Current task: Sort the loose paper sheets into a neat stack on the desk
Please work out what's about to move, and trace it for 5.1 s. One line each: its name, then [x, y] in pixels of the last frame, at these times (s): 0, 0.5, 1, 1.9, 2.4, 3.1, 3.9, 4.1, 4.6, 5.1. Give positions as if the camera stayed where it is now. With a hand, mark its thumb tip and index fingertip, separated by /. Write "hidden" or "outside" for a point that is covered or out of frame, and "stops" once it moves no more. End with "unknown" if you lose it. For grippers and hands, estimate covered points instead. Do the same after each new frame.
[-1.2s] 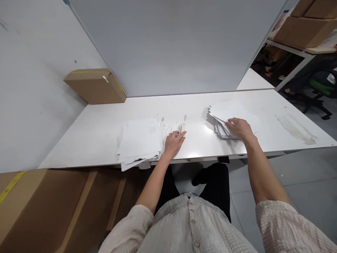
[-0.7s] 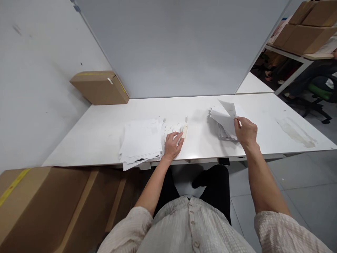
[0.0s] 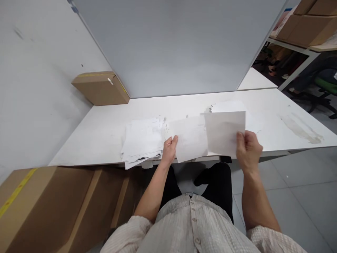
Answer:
white paper sheet: [190, 138] [181, 132] hidden hidden hidden hidden hidden hidden hidden hidden
white paper sheet: [225, 133] [203, 145] [197, 140] [192, 133] [194, 132] [195, 142] [204, 160] [203, 160] [202, 155] [203, 153]
left hand: [177, 136]/[180, 139] [183, 138]/[189, 139] [184, 138]/[185, 143] [178, 135]/[179, 131] [174, 137]/[171, 131] [180, 141]/[182, 139] [183, 143]/[185, 144] [178, 140]/[180, 132] [181, 139]/[187, 134] [180, 140]/[188, 135]
right hand: [238, 135]/[238, 135] [215, 139]/[215, 141] [211, 136]/[216, 128] [207, 137]/[207, 133] [209, 139]/[207, 138] [212, 140]/[210, 141] [209, 154]/[210, 157] [208, 154]/[207, 155] [209, 151]/[208, 152] [208, 149]/[208, 150]

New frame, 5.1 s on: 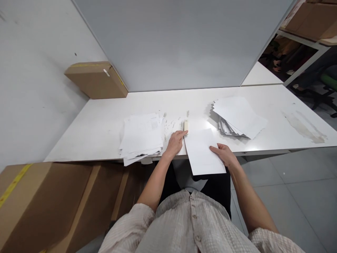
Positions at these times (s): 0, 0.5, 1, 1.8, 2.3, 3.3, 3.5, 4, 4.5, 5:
white paper sheet: [204, 151] [208, 152] [148, 135] [142, 134] stops
white paper sheet: hidden hidden [238, 116] [235, 112] [232, 112] [191, 142] [193, 141] [192, 140] [179, 145] hidden
white paper sheet: hidden hidden hidden hidden hidden [236, 112] [235, 112] [250, 100] [200, 143] [195, 145]
left hand: [181, 137]/[189, 132] [178, 139]/[188, 131] [187, 141]/[186, 133] [180, 138]/[187, 131] [180, 138]/[187, 131] [181, 139]/[183, 137] [181, 140]/[183, 137] [182, 138]/[184, 136] [180, 137]/[184, 138] [180, 138]/[184, 140]
right hand: [209, 147]/[209, 148] [216, 148]/[215, 148] [158, 126]/[159, 129] [227, 121]/[228, 124] [228, 121]/[228, 124] [232, 120]/[233, 116] [230, 122]/[231, 121] [263, 113]/[262, 111] [211, 135]/[210, 135] [207, 136]/[206, 136]

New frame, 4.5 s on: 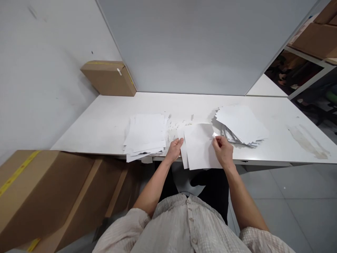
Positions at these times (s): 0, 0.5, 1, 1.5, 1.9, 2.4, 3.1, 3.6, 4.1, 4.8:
white paper sheet: [203, 146] [198, 148] [201, 136] [202, 136] [200, 135] [203, 163] [203, 156] [208, 156] [151, 129] [147, 133]
left hand: [183, 138]/[187, 140] [184, 140]/[187, 142] [186, 136]/[189, 132] [185, 136]/[188, 136] [184, 135]/[186, 138] [188, 149]/[186, 152] [183, 139]/[191, 134] [181, 141]/[190, 133] [189, 143]/[190, 135] [183, 142]/[192, 134]
right hand: [214, 140]/[213, 140] [210, 141]/[209, 140] [215, 137]/[214, 136] [210, 139]/[209, 134] [209, 141]/[208, 136] [212, 165]/[209, 162] [211, 160]/[209, 159] [218, 160]/[217, 160] [162, 129]/[163, 130] [227, 128]/[231, 123]

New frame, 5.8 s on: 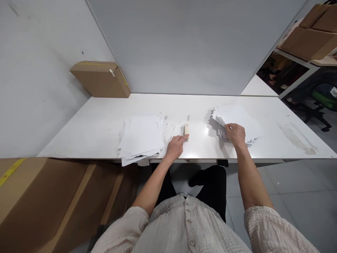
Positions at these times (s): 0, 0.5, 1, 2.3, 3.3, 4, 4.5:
white paper sheet: [231, 120] [208, 134] [197, 146] hidden hidden hidden hidden
white paper sheet: hidden hidden [235, 120] [198, 142] [196, 135] [195, 135] [202, 164]
left hand: [180, 143]/[188, 135] [190, 147]/[189, 135] [182, 145]/[184, 143] [184, 137]/[185, 132] [181, 134]/[183, 130] [180, 131]/[183, 128] [184, 150]/[183, 155]
right hand: [227, 125]/[225, 127] [228, 137]/[225, 138] [227, 128]/[228, 126] [210, 142]/[214, 141] [204, 136]/[204, 133] [206, 137]/[205, 133] [209, 165]/[208, 163]

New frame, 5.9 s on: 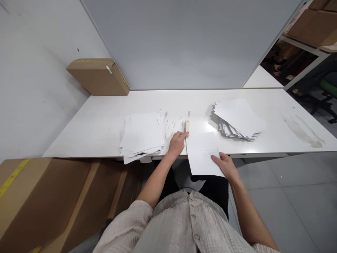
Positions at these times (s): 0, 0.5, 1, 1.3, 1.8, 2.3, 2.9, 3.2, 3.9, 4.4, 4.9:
white paper sheet: [204, 154] [162, 129] [144, 133] stops
white paper sheet: hidden hidden [237, 114] [237, 114] [229, 113] [201, 151] [195, 141] [187, 156] hidden hidden hidden
white paper sheet: hidden hidden hidden hidden hidden [239, 115] [237, 110] [204, 149] [201, 141] [200, 140] [200, 137]
right hand: [213, 156]/[212, 155] [176, 130]/[175, 131] [175, 124]/[177, 125] [224, 121]/[228, 114] [235, 119]/[230, 120] [223, 122]/[223, 120] [261, 112]/[253, 116] [214, 129]/[214, 133] [209, 136]/[209, 128] [216, 138]/[215, 135] [215, 137]/[214, 134]

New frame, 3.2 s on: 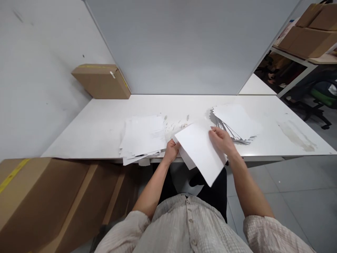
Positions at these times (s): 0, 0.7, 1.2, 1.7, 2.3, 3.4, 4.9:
white paper sheet: [202, 150] [199, 143] [198, 142] [198, 140] [201, 133] [204, 163] [147, 134]
left hand: [183, 142]/[183, 138] [185, 138]/[186, 138] [181, 141]/[181, 137] [180, 139]/[181, 136] [188, 132]/[185, 119] [182, 140]/[184, 135] [186, 144]/[186, 135]
right hand: [212, 131]/[212, 136] [207, 138]/[207, 130] [214, 140]/[213, 138] [213, 139]/[212, 137] [208, 135]/[206, 132] [209, 157]/[207, 157] [154, 126]/[157, 128]

